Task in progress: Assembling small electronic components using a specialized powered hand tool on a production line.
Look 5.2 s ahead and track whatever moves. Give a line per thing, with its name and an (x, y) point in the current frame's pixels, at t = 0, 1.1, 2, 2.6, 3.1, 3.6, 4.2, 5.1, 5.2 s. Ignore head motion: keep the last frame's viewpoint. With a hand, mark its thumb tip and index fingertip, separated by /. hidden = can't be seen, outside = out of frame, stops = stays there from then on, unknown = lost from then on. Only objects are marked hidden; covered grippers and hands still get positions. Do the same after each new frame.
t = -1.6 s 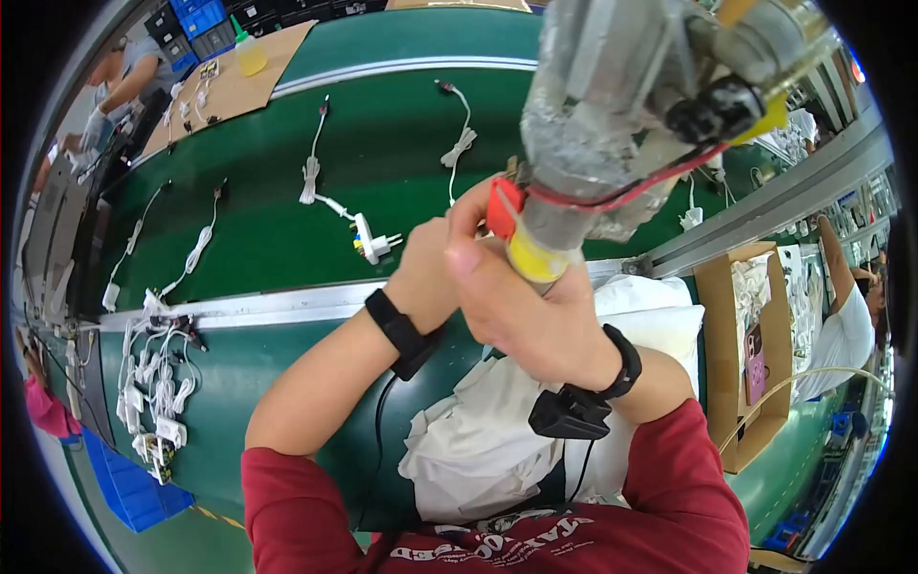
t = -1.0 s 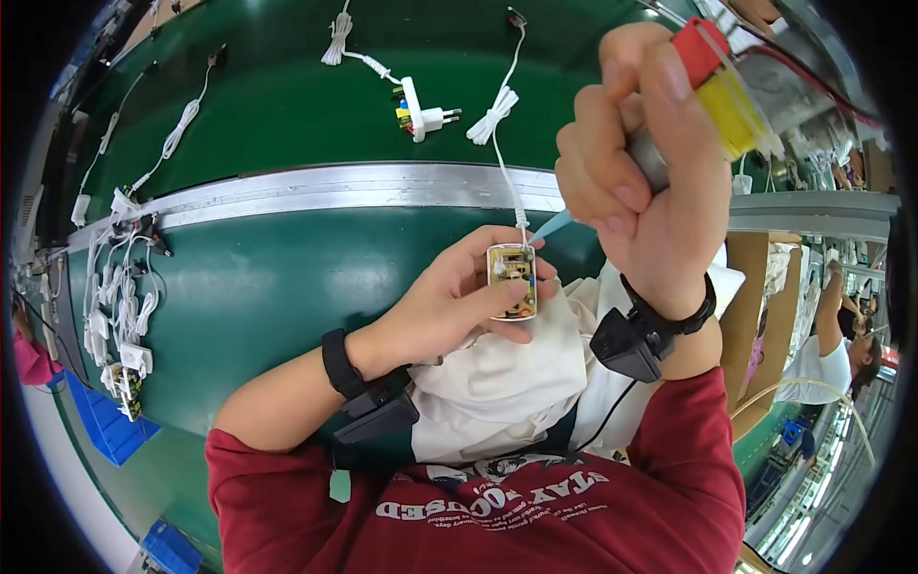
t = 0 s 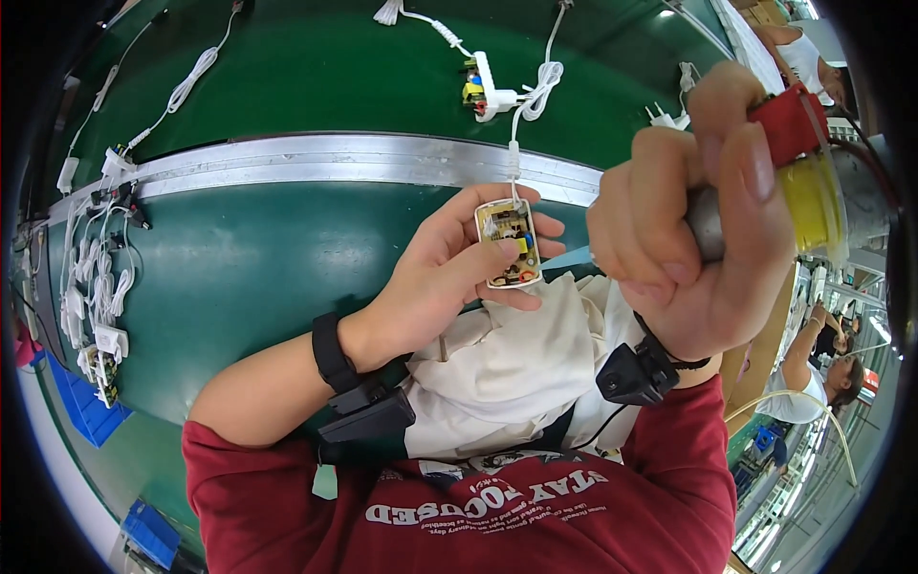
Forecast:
powered glue dispenser with blue nozzle: (803, 204) (842, 242) (829, 317) (871, 269) hidden hidden hidden hidden hidden
white power adapter with cord: (508, 243) (554, 230) hidden hidden hidden hidden hidden hidden hidden
white power adapter with cord: (483, 86) (483, 86) (583, 118) (464, 381) (402, 409) (252, 384) (204, 409) (110, 93) hidden
left hand: (512, 244)/(533, 196) (560, 220)/(590, 182) (585, 144)/(556, 82) (522, 311)/(541, 256) (494, 350)/(527, 264) (412, 291)/(456, 218) (369, 282)/(451, 213) (356, 66)/outside (249, 113)/(237, 30)
right hand: (781, 105)/(708, 127) (811, 148)/(701, 117) (783, 238)/(701, 184) (787, 125)/(727, 108) unknown

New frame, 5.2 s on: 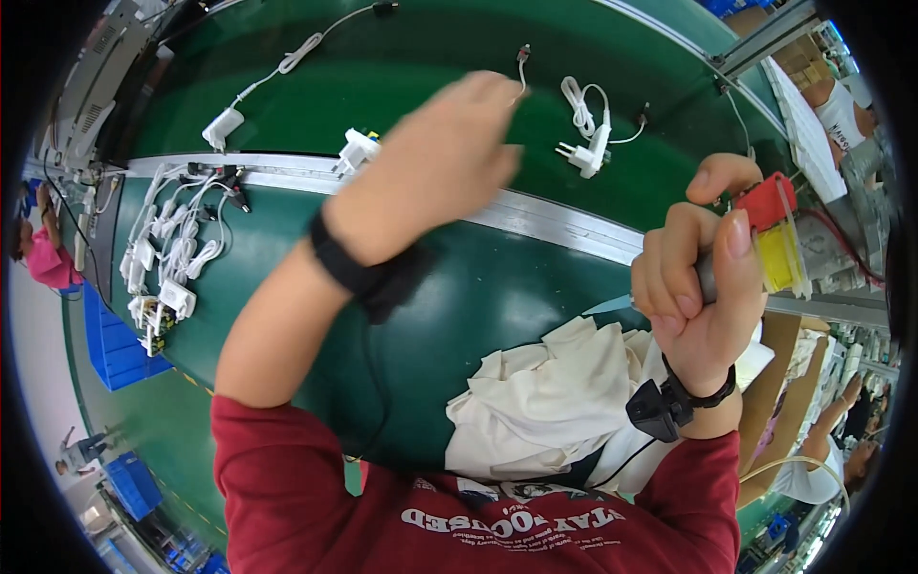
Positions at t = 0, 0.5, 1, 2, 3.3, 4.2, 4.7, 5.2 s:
powered glue dispenser with blue nozzle: (777, 257) (757, 262) (763, 217) (708, 215) (684, 205) (699, 211) (676, 192) (661, 189)
white power adapter with cord: (359, 149) (387, 10) (560, 322) (536, 260) (543, 191) (538, 147) stops
white power adapter with cord: (222, 128) (222, 128) (222, 128) (222, 128) (222, 128) (415, 171) (525, 283) (525, 282)
left hand: (498, 150)/(512, 97) (426, 19)/(407, 25) (572, 333)/(583, 294) (536, 282)/(553, 250) (554, 214)/(561, 187) (415, 138)/(417, 144) (531, 301)/(541, 262) (532, 304)/(543, 261)
right hand: (741, 205)/(692, 181) (715, 214)/(676, 202) (731, 157)/(683, 170) (721, 171)/(668, 199) (672, 184)/(615, 159) (664, 170)/(626, 165) (641, 141)/(602, 145) (632, 138)/(592, 146)

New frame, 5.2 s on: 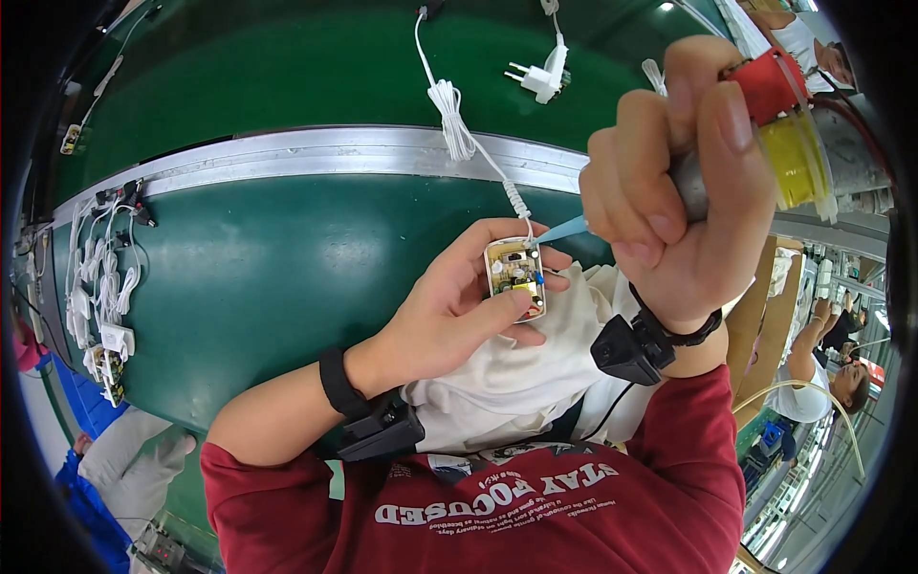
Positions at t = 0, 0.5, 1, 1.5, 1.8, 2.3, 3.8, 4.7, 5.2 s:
powered glue dispenser with blue nozzle: (789, 162) (804, 189) (814, 175) (810, 199) (805, 190) (748, 180) (642, 65) outside outside
white power adapter with cord: (515, 280) (486, 247) (490, 237) (503, 241) (501, 236) (470, 132) (355, 29) stops
white power adapter with cord: (70, 139) (70, 139) (70, 139) (70, 139) (70, 139) (70, 139) (101, 146) (408, 193) (383, 175)
left hand: (528, 297)/(542, 228) (497, 246)/(514, 195) (495, 228)/(521, 190) (496, 225)/(534, 191) (492, 220)/(533, 187) (512, 149)/(516, 95) unknown
right hand: (730, 40)/(637, 46) (748, 65)/(642, 61) (773, 64)/(640, 41) (755, 99)/(622, 71) (718, 103)/(610, 84) (716, 128)/(614, 78) (534, 6)/(495, 33) outside outside

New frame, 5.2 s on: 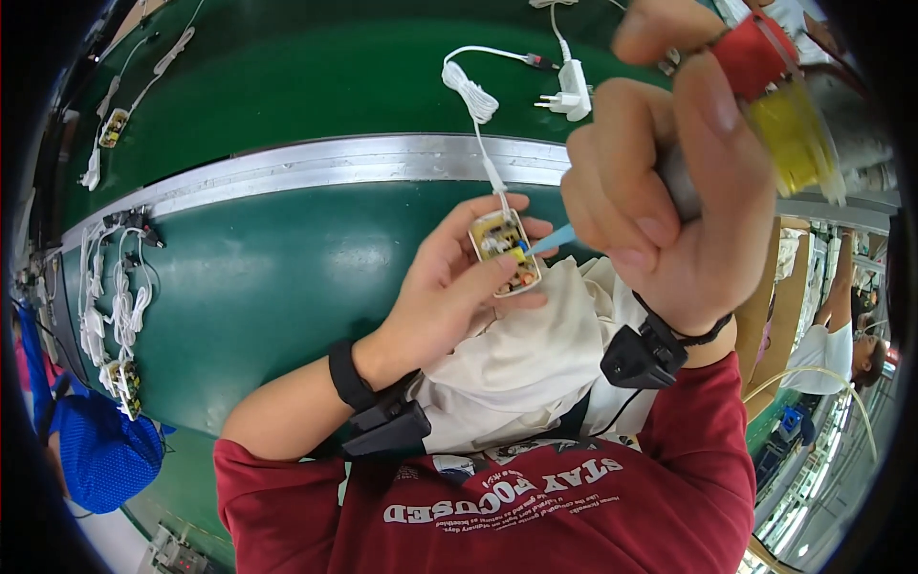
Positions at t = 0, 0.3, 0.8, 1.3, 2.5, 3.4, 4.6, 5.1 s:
powered glue dispenser with blue nozzle: (789, 139) (785, 169) (795, 197) (794, 206) (741, 146) (712, 96) (657, 47) (679, 33)
white power adapter with cord: (505, 253) (490, 246) (494, 250) (477, 264) (389, 29) stops
white power adapter with cord: (113, 128) (113, 128) (113, 128) (113, 128) (113, 128) (463, 214) (475, 225) (471, 228)
left hand: (512, 258)/(523, 204) (493, 245)/(512, 191) (497, 232)/(524, 189) (497, 234)/(531, 192) (146, 116)/(133, 96) (464, 182)/(478, 163) (492, 214)/(508, 181) (494, 214)/(509, 181)
right hand: (705, 50)/(646, 95) (713, 54)/(634, 100) (738, 82)/(635, 103) (751, 104)/(647, 114) (653, 81)/(604, 92) (623, 32)/(596, 54) outside/(559, 19) outside/(568, 7)

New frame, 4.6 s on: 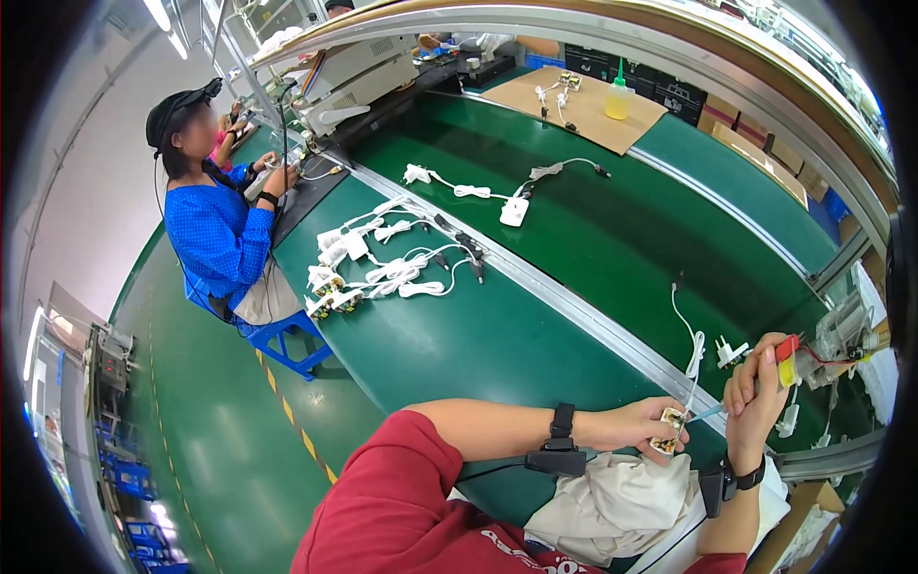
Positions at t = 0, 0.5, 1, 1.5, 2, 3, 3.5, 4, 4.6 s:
white power adapter with cord: (667, 430) (667, 424) (665, 422) (664, 419) (665, 421) (673, 429) (684, 424) (680, 415) (675, 404)
right hand: (773, 343)/(762, 348) (780, 341)/(768, 345) (783, 342)/(770, 346) (780, 342)/(768, 343) (777, 342)/(765, 348) (775, 342)/(764, 344) (767, 336)/(758, 336) (760, 345)/(754, 346) (753, 348)/(741, 350)

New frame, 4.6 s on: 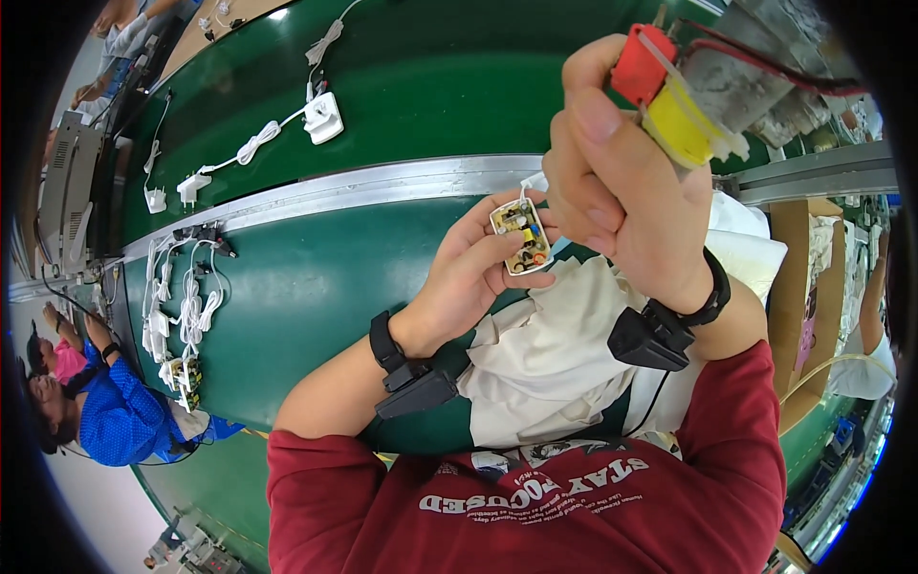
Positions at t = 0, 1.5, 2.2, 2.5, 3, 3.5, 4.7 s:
powered glue dispenser with blue nozzle: (684, 123) (597, 139) (572, 102) (575, 111) (555, 96) (564, 81) (542, 86)
white power adapter with cord: (521, 237) (444, 183) (427, 95) (427, 95) (427, 95) (427, 95) hidden
white power adapter with cord: (323, 118) (323, 118) (323, 118) (323, 118) (365, 75) (363, 85) (376, 78)
white power adapter with cord: (192, 187) (192, 187) (207, 178) (198, 194) (160, 228) stops
left hand: (517, 232)/(537, 197) (473, 162)/(508, 132) (292, 117)/(290, 110) (261, 102)/(255, 103) (357, 76)/(314, 82) (323, 76)/(313, 70) (377, 93)/(367, 74)
right hand: (587, 85)/(566, 100) (418, 130)/(423, 96) (409, 82)/(410, 100) (426, 88)/(427, 108) (403, 101)/(423, 101) (451, 69)/(441, 92) (449, 70)/(441, 93)

